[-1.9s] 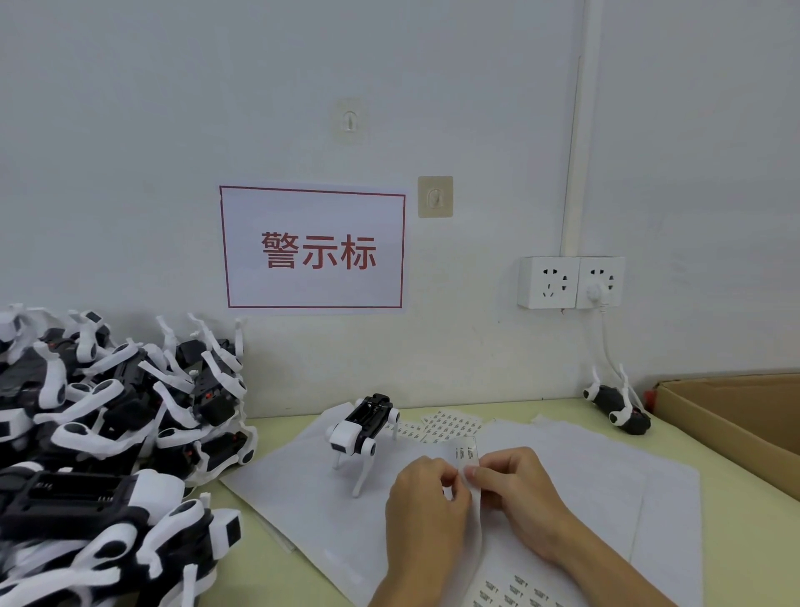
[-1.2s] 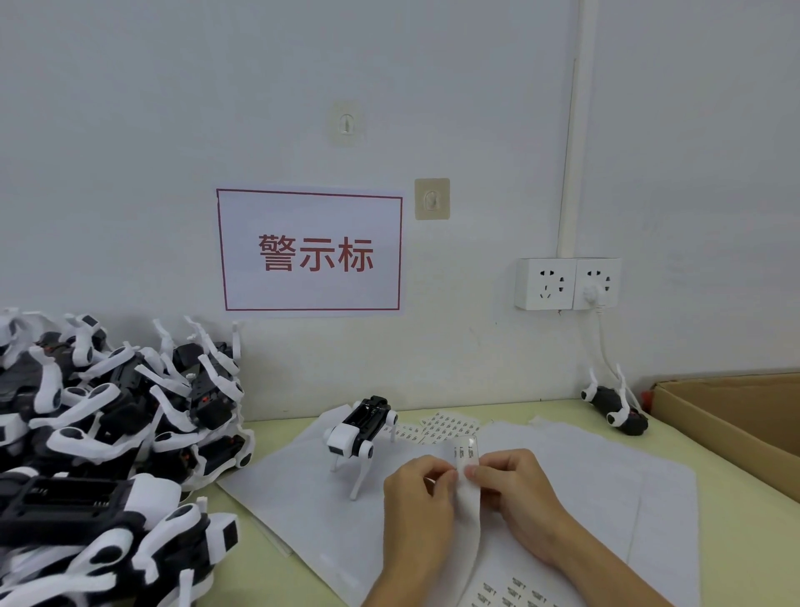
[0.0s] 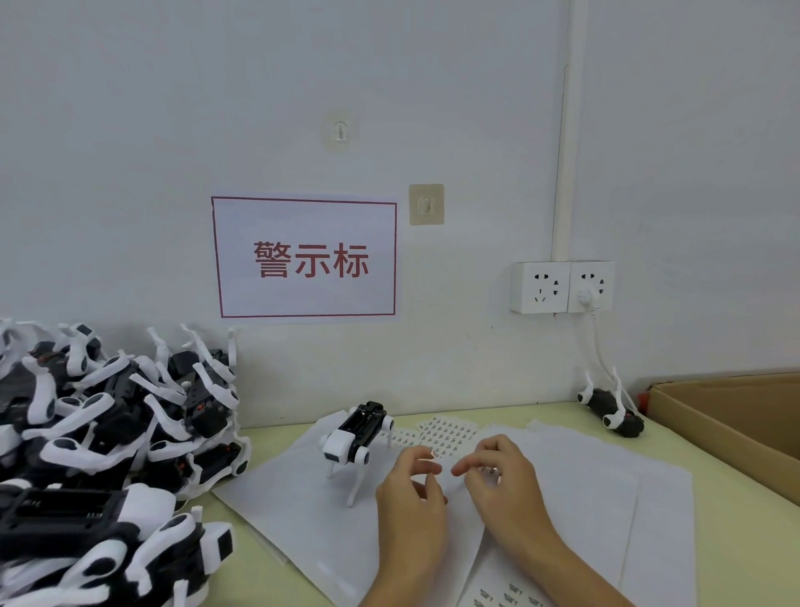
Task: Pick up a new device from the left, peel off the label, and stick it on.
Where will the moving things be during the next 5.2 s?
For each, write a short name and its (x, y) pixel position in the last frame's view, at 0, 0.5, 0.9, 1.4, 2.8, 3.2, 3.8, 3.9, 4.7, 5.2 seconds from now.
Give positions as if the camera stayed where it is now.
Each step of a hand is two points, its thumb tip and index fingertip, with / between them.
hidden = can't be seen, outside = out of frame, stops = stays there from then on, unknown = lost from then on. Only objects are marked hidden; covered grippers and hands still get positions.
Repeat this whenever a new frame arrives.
black and white robot dog: (358, 432) (358, 432) (358, 432) (358, 432) (408, 441) (404, 452) (416, 468) (419, 472) (426, 487) (424, 485)
small white label sticker: (436, 456) (454, 454) (456, 457) (465, 460) (490, 435) (492, 431) (497, 405) (483, 417) (447, 469) (442, 466)
left hand: (427, 473)/(440, 454) (425, 481)/(455, 446) (424, 487)/(458, 453) (452, 489)/(447, 491) (434, 464)/(426, 442) (400, 441)/(442, 469) (425, 453)/(420, 413) (434, 465)/(428, 417) (435, 476)/(447, 429) (434, 475)/(444, 429)
right hand: (468, 473)/(450, 479) (458, 457)/(455, 461) (463, 462)/(460, 469) (471, 462)/(467, 469) (497, 445)/(490, 447) (502, 444)/(492, 444) (500, 407)/(502, 420) (487, 412)/(492, 427) (449, 460)/(456, 473) (448, 447)/(448, 465)

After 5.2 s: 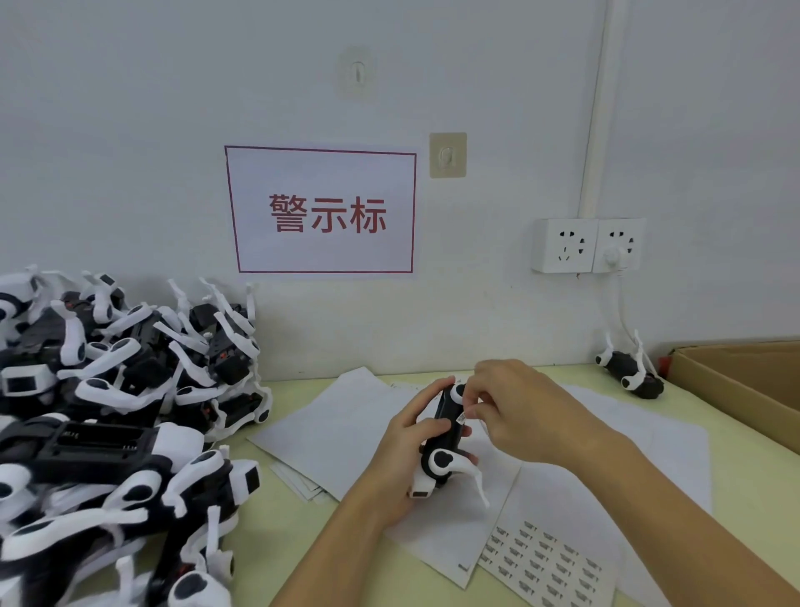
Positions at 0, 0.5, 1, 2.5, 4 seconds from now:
right hand: (466, 400)/(466, 416) (464, 396)/(461, 411) (465, 397)/(465, 414) (462, 399)/(462, 415) (459, 411)/(449, 397)

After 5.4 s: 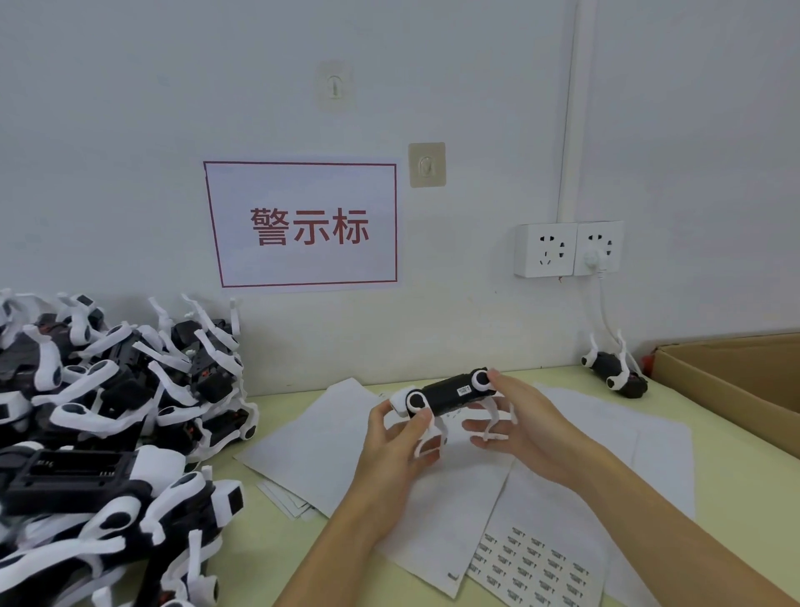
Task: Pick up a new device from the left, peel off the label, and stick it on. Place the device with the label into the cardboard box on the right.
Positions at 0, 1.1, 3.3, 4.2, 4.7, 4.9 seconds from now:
black and white robot dog: (446, 394) outside hidden hidden hidden hidden
black and white robot dog: (209, 374) hidden (324, 339) (371, 393) (369, 406) (376, 400)
nearly empty white label backing sheet: (428, 511) (428, 511) (428, 511) (428, 511) (428, 511) (410, 482)
left hand: (430, 413)/(416, 399) (406, 405)/(420, 406) (405, 447)/(407, 447) (377, 391)/(369, 396) (366, 404)/(358, 407) (373, 404)/(367, 406)
right hand: (483, 375)/(468, 389) (677, 338)/(684, 319) (361, 292)/(361, 312) (495, 403)/(502, 391) (479, 431)/(476, 398) (471, 423)/(465, 388)

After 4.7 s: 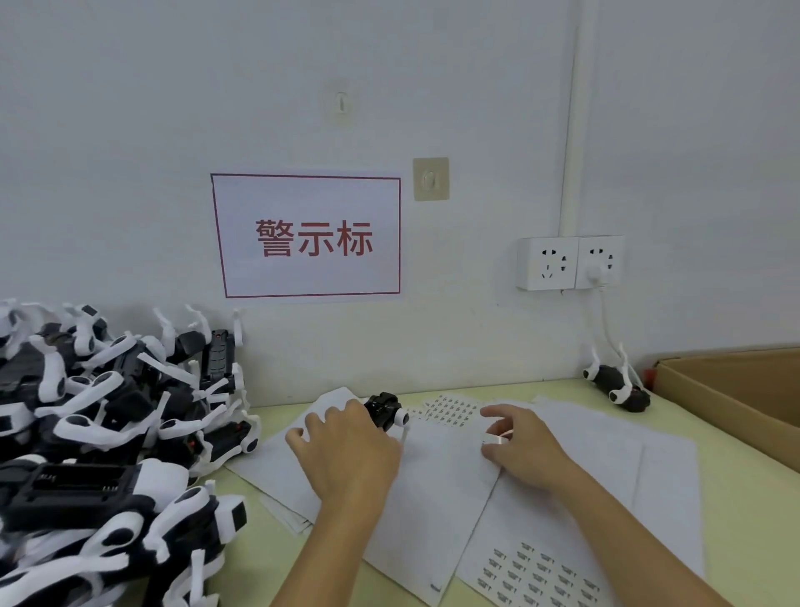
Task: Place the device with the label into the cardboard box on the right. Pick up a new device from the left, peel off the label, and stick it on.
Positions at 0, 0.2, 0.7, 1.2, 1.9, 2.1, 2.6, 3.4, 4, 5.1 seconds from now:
black and white robot dog: (372, 419) (380, 413) (381, 435) stops
nearly empty white label backing sheet: (415, 503) (415, 498) (471, 520) (457, 557) (457, 556) (457, 556) (460, 556) (467, 548) (471, 547) (476, 526)
left hand: (370, 417)/(362, 420) (377, 417)/(371, 419) (470, 461)/(469, 424) (484, 452)/(488, 452) (473, 444)/(478, 458) (472, 445)/(479, 460) (473, 446)/(479, 455) (476, 455)/(485, 460) (475, 445)/(480, 459) (461, 447)/(480, 453)
right hand: (482, 445)/(479, 412) (474, 437)/(469, 402) (485, 467)/(485, 475) (481, 457)/(480, 467) (487, 465)/(463, 468) (485, 464)/(466, 468) stops

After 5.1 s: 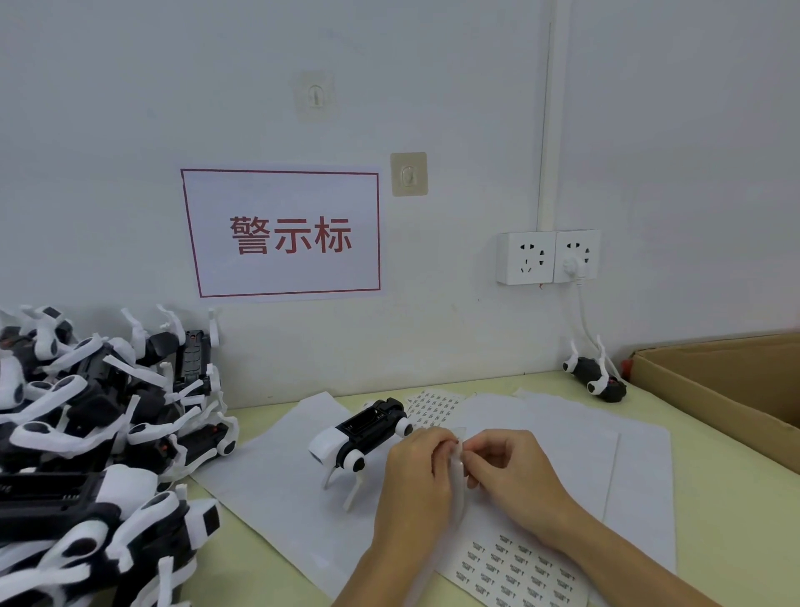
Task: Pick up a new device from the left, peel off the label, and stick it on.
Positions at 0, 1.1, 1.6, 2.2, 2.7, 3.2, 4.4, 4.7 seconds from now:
black and white robot dog: (361, 433) (361, 433) (361, 433) (361, 433) (372, 422) (399, 396) (405, 386) (400, 382)
nearly empty white label backing sheet: (448, 519) (402, 515) stops
small white label sticker: hidden (429, 425) (458, 434) (471, 433) (466, 439) (442, 346) (422, 355) (418, 350)
left hand: (441, 442)/(459, 447) (434, 434)/(444, 423) (446, 440)/(459, 425) (451, 441)/(463, 424) (374, 431)/(367, 410) (428, 378)/(404, 327) (426, 374)/(417, 314) (417, 371)/(410, 311)
right hand: (463, 454)/(449, 461) (494, 436)/(481, 454) (462, 434)/(455, 444) (473, 429)/(475, 446) (467, 435)/(467, 450) (440, 343)/(448, 356) (422, 345)/(421, 350) (425, 340)/(419, 352)

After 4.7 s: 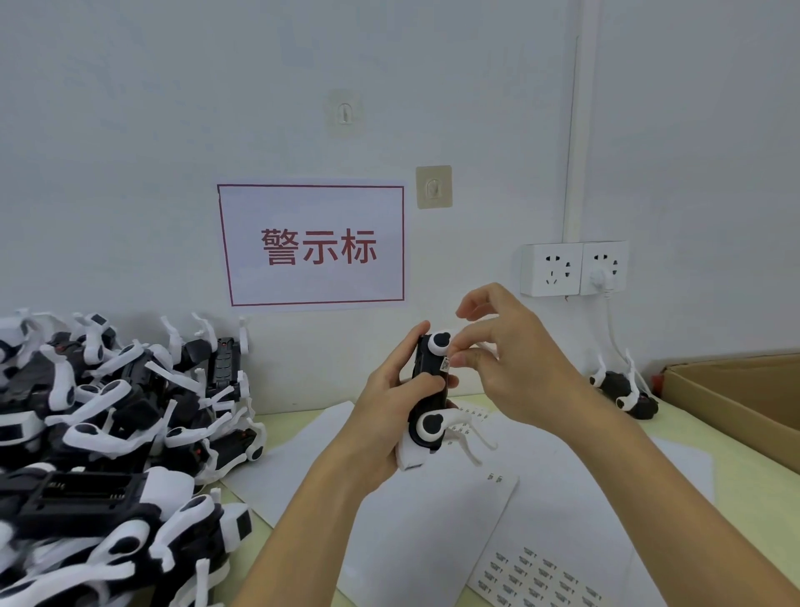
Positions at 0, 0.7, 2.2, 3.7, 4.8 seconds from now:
black and white robot dog: (428, 394) (428, 396) (424, 390) (416, 377) (420, 373)
small white label sticker: (445, 363) (445, 366) (436, 362) (434, 355) (430, 346)
left hand: (445, 384)/(437, 324) (443, 384)/(436, 323) (438, 370)/(435, 320) (433, 365)/(433, 311) (434, 355)/(426, 300)
right hand: (452, 353)/(446, 365) (457, 354)/(448, 365) (444, 355)/(440, 366) (438, 345)/(435, 347) (449, 335)/(441, 338)

